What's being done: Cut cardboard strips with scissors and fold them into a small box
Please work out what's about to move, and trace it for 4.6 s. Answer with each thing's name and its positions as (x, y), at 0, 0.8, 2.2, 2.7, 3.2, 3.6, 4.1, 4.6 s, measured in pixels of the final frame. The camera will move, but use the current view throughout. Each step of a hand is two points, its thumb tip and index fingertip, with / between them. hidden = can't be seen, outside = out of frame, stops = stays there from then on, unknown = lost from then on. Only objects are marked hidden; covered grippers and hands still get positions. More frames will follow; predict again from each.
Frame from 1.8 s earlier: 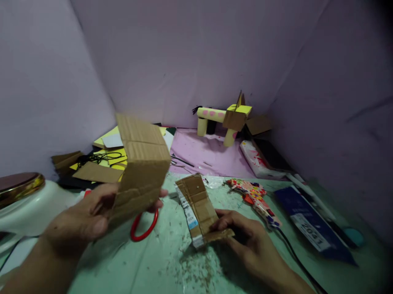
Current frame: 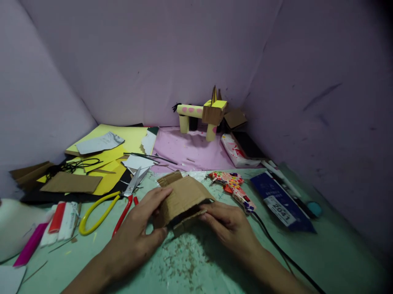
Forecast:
folded cardboard strip with white label: (172, 180) (168, 182) (165, 183) (164, 184) (175, 183) hidden hidden hidden
left hand: (162, 225)/(173, 190) (173, 227)/(173, 192) (171, 219)/(168, 194) (167, 206)/(148, 186) unknown
right hand: (201, 214)/(194, 218) (200, 215)/(196, 219) (192, 182)/(183, 174) (188, 193)/(181, 175) (196, 186)/(185, 182) (191, 217)/(190, 174) (178, 224)/(187, 177) (175, 232)/(189, 175)

